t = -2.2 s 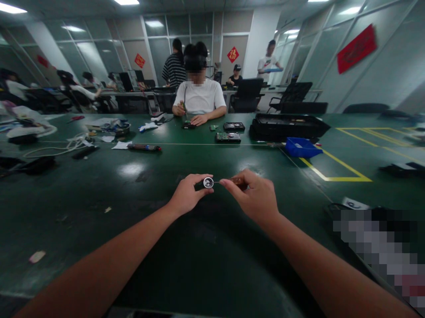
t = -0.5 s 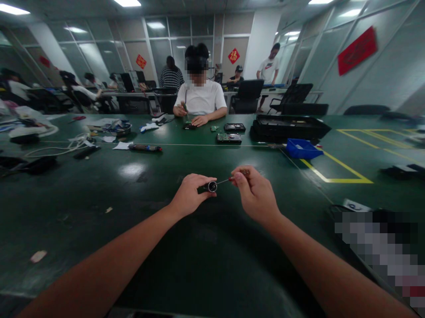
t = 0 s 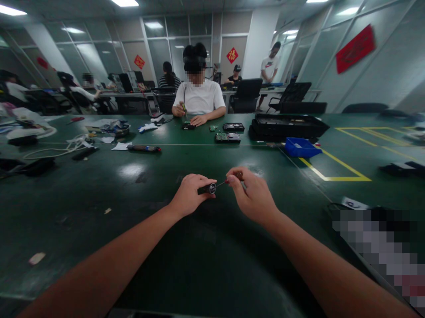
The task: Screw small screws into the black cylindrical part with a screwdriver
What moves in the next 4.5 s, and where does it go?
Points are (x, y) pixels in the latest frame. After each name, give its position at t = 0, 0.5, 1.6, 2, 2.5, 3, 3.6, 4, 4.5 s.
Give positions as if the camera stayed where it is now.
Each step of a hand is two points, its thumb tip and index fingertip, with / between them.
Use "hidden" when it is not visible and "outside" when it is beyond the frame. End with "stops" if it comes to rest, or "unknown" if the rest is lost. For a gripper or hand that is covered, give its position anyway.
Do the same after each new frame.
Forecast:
black cylindrical part with silver rim: (208, 188) (208, 187) (203, 181) (204, 181) stops
small red-handled screwdriver: (230, 179) (233, 179) (226, 189) (228, 185) (222, 190) (227, 188) (235, 175) (230, 177) (232, 179)
small round metal insert: (212, 188) hidden (219, 189) (220, 182) (211, 185) stops
left hand: (215, 196)/(218, 181) (213, 193)/(216, 180) (210, 186)/(209, 173) (211, 188)/(210, 175) (212, 192)/(216, 180) (215, 192)/(216, 179) stops
right hand: (231, 176)/(227, 177) (231, 176)/(228, 177) (224, 190)/(222, 192) (223, 186)/(222, 186) (215, 191)/(215, 191) (220, 186)/(216, 186) (238, 170)/(235, 169) (230, 175)/(228, 172) (223, 176)/(230, 179)

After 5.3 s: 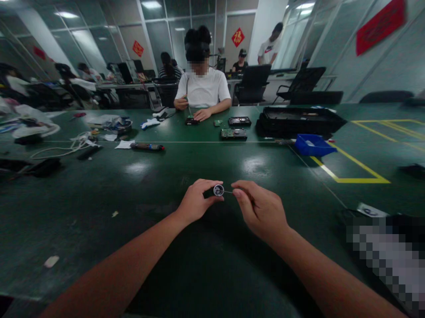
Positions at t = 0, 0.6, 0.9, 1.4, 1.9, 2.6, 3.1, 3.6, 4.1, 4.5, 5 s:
small red-handled screwdriver: (236, 193) (236, 193) (239, 195) (241, 193) (244, 195) (244, 188) (241, 193) (239, 193) (237, 197) stops
small round metal insert: (218, 191) (215, 191) (218, 194) (219, 192) (220, 195) (214, 197) (216, 198) (214, 197) (218, 201) stops
left hand: (224, 198)/(223, 184) (221, 199)/(221, 183) (223, 202)/(223, 186) (223, 199)/(224, 185) (223, 202)/(225, 186) (219, 201)/(219, 186) (220, 203)/(221, 187) (219, 201)/(219, 186) (220, 205)/(222, 191) stops
right hand: (236, 192)/(232, 188) (239, 194)/(235, 187) (242, 193)/(238, 185) (242, 191)/(240, 190) (246, 190)/(243, 186) (256, 183)/(248, 183) (245, 190)/(242, 187) (243, 192)/(241, 189) (236, 196)/(233, 195) (240, 194)/(237, 193) (236, 195)/(234, 193)

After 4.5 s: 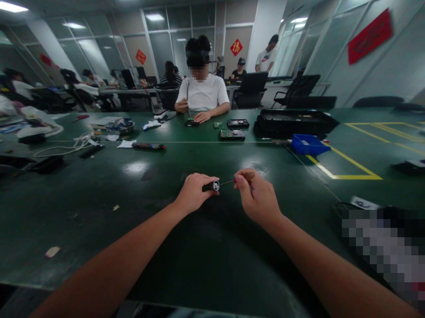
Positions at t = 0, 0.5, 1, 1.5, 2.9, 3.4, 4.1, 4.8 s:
black cylindrical part with silver rim: (212, 186) (213, 188) (206, 176) (206, 179) (208, 181) (211, 185) (213, 185) (210, 183)
small red-handled screwdriver: (237, 180) (236, 182) (244, 176) (234, 188) (230, 187) (225, 189) (233, 184) (235, 179)
small round metal insert: (216, 186) (219, 188) (226, 191) (225, 192) (224, 186) (216, 184) (216, 185) (213, 182)
left hand: (218, 193)/(220, 180) (219, 195)/(221, 182) (213, 182)/(211, 169) (213, 183)/(212, 171) (215, 187)/(215, 174) (218, 191)/(221, 179) (221, 192)/(221, 179) (218, 189)/(217, 176)
right hand: (237, 177)/(234, 178) (233, 179)/(231, 179) (239, 173)/(239, 174) (228, 191)/(228, 192) (226, 188)/(226, 190) (220, 189)/(219, 191) (226, 182)/(221, 181) (237, 173)/(233, 175)

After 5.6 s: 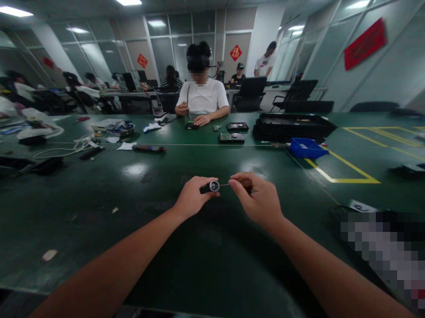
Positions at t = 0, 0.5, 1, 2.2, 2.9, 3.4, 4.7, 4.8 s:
small red-handled screwdriver: (237, 184) (237, 179) (242, 176) (238, 181) (240, 183) (243, 180) (236, 183) (236, 183)
right hand: (231, 182)/(231, 177) (242, 171)/(238, 171) (250, 167)/(245, 171) (241, 176)/(236, 176) (241, 173)/(240, 177) (249, 169)/(243, 175) (238, 178)/(236, 177) (239, 177)/(235, 181)

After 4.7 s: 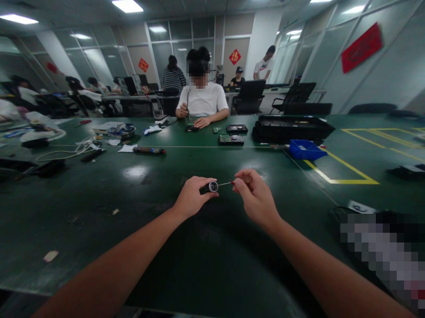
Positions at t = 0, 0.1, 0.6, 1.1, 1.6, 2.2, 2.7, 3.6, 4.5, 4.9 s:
small red-handled screwdriver: (234, 183) (234, 184) (239, 179) (238, 180) (234, 184) (243, 179) (234, 181) (241, 179) (237, 183) (238, 181)
right hand: (236, 179)/(234, 178) (237, 177)/(233, 182) (246, 170)/(241, 175) (243, 172)/(238, 176) (237, 181)/(233, 181) (248, 169)/(244, 174) (237, 176)/(237, 180) (247, 169)/(243, 175) (240, 177)/(236, 178) (242, 175)/(238, 176)

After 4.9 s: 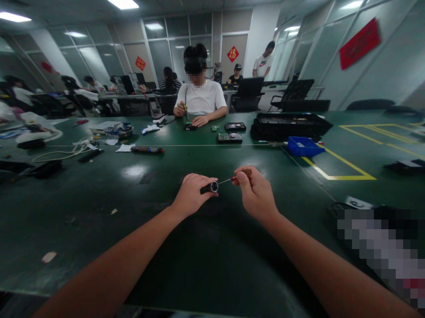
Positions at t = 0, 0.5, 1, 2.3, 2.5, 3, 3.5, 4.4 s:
small red-handled screwdriver: (234, 178) (232, 183) (239, 177) (241, 179) (242, 178) (231, 188) hidden hidden
small round metal insert: (214, 186) (213, 186) (212, 185) (225, 191) (225, 191) (223, 191) (227, 188) (224, 180)
right hand: (239, 172)/(235, 174) (234, 178)/(230, 179) (245, 166)/(239, 172) (238, 173)/(235, 174) (238, 177)/(233, 175) (224, 189)/(224, 189) (228, 188)/(229, 190) (228, 183)/(226, 184)

